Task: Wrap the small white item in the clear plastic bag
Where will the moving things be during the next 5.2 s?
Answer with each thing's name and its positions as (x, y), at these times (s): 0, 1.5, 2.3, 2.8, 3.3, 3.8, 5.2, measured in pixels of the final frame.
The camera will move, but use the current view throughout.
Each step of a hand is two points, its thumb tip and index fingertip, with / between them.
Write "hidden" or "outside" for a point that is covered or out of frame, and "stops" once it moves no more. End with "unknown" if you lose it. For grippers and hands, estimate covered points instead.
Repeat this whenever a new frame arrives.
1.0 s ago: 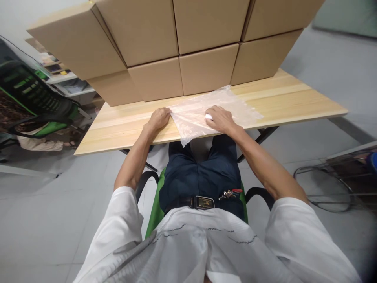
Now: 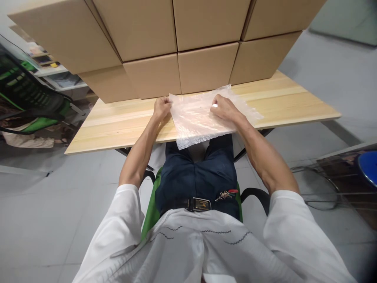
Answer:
clear plastic bag: (207, 116) (203, 65) (199, 112) stops
small white oval item: (215, 105) (257, 21) hidden hidden hidden hidden (194, 121)
left hand: (173, 105)/(171, 103) (151, 47)/(149, 46) (162, 132)/(168, 131) (180, 116)/(181, 106) (182, 121)/(175, 112) (179, 121)/(173, 112) (183, 113)/(180, 104)
right hand: (212, 109)/(210, 105) (246, 13)/(239, 21) (229, 125)/(223, 122) (196, 113)/(194, 107) (209, 107)/(212, 109) (185, 114)/(185, 113) (194, 105)/(190, 100)

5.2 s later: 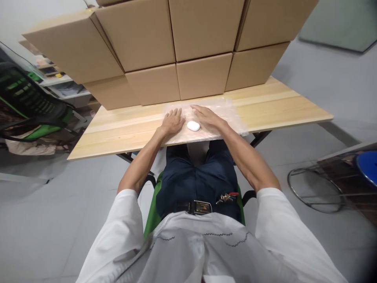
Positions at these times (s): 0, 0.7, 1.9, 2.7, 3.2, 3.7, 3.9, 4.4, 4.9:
clear plastic bag: (204, 120) (204, 120) (204, 120) (202, 119) (210, 116) (215, 115) (216, 115) stops
small white oval item: (193, 126) (193, 126) (192, 126) (202, 121) (193, 127) (197, 127) (198, 129) stops
left hand: (183, 118)/(180, 110) (180, 113)/(176, 106) (168, 118)/(167, 116) (182, 146)/(180, 133) (187, 139)/(188, 134) (190, 126)/(193, 126) (194, 125)/(198, 125) (198, 125)/(199, 126) (198, 125)/(201, 126)
right hand: (193, 110)/(189, 106) (201, 107)/(203, 100) (191, 129)/(188, 121) (201, 124)/(197, 116) (189, 128)/(190, 122) (194, 126)/(192, 127) (194, 130)/(196, 132) (205, 118)/(201, 121) (198, 134)/(195, 127)

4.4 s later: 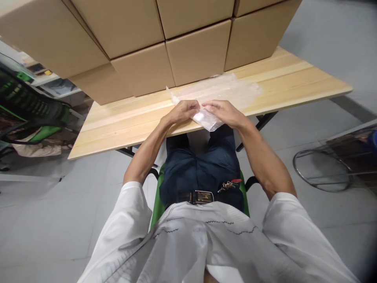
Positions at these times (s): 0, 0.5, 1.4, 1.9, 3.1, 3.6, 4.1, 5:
clear plastic bag: (216, 98) (216, 98) (214, 99) (201, 104) (202, 103) (202, 102) (203, 103) (205, 100)
small white oval item: (199, 116) (197, 118) (199, 117) (198, 121) (208, 118) (211, 120) (211, 121) (207, 115)
left hand: (195, 113)/(197, 114) (196, 112)/(199, 113) (185, 99)/(181, 104) (182, 117)/(178, 120) (203, 127)/(207, 124) (207, 125)/(210, 119) (206, 125)/(210, 120) (206, 119)/(204, 116)
right hand: (202, 105)/(198, 108) (195, 123)/(192, 116) (203, 121)/(201, 117) (206, 123)/(199, 121) (212, 125)/(208, 120) (211, 125)/(207, 117) unknown

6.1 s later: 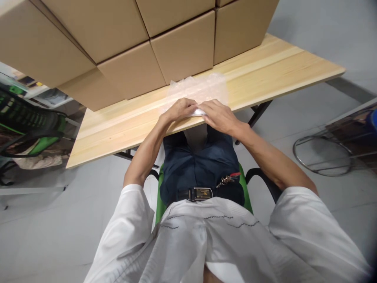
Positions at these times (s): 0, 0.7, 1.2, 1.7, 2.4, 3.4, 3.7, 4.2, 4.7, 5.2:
small white oval item: (200, 112) (201, 109) (201, 105) (201, 105) (201, 106) (205, 106) (205, 106) (201, 107) (201, 103) (200, 104)
left hand: (197, 107)/(195, 113) (195, 111)/(192, 113) (192, 107)/(189, 112) (189, 100)/(184, 107) (172, 105)/(170, 106) (200, 112)/(204, 102) (200, 112)/(203, 102) (199, 113)/(199, 105) (198, 106)/(195, 107) (191, 100)/(189, 101)
right hand: (204, 116)/(195, 109) (205, 114)/(199, 107) (207, 106)/(203, 105) (208, 100)/(209, 103) (208, 101)/(210, 101) (218, 96)/(216, 96) (230, 93)/(224, 89) (206, 112)/(199, 107) (204, 107)/(198, 103) (207, 99)/(206, 103)

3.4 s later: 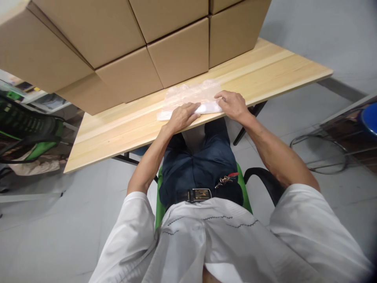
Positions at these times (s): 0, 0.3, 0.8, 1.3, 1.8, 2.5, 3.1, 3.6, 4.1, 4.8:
left hand: (197, 114)/(200, 105) (197, 115)/(200, 105) (196, 115)/(196, 108) (195, 109)/(192, 110) (188, 103)/(186, 104) (175, 105)/(172, 105) (183, 107)/(179, 98) (191, 113)/(197, 106) (193, 105)/(196, 106) (192, 101)/(191, 107)
right hand: (214, 98)/(212, 98) (226, 96)/(220, 92) (203, 114)/(196, 110) (200, 109)/(195, 106) (203, 102)/(203, 106) (205, 102)/(206, 106) (208, 104)/(205, 101) (200, 113)/(194, 107) (199, 106)/(199, 104) (211, 96)/(210, 95)

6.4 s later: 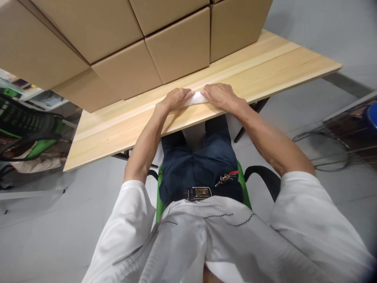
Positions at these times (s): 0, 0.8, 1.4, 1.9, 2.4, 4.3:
clear plastic bag: (196, 97) (198, 97) (197, 98) (194, 98) (181, 90) hidden
small white oval item: (198, 97) (201, 97) (200, 98) (197, 98) (182, 89) hidden
left hand: (193, 93)/(190, 99) (200, 104)/(198, 92) (191, 102)/(194, 92) (189, 99)/(192, 96) unknown
right hand: (197, 92)/(201, 95) (200, 90)/(204, 90) (198, 102)/(204, 94) (197, 104)/(206, 99) (183, 98)/(189, 92) (184, 115)/(182, 119)

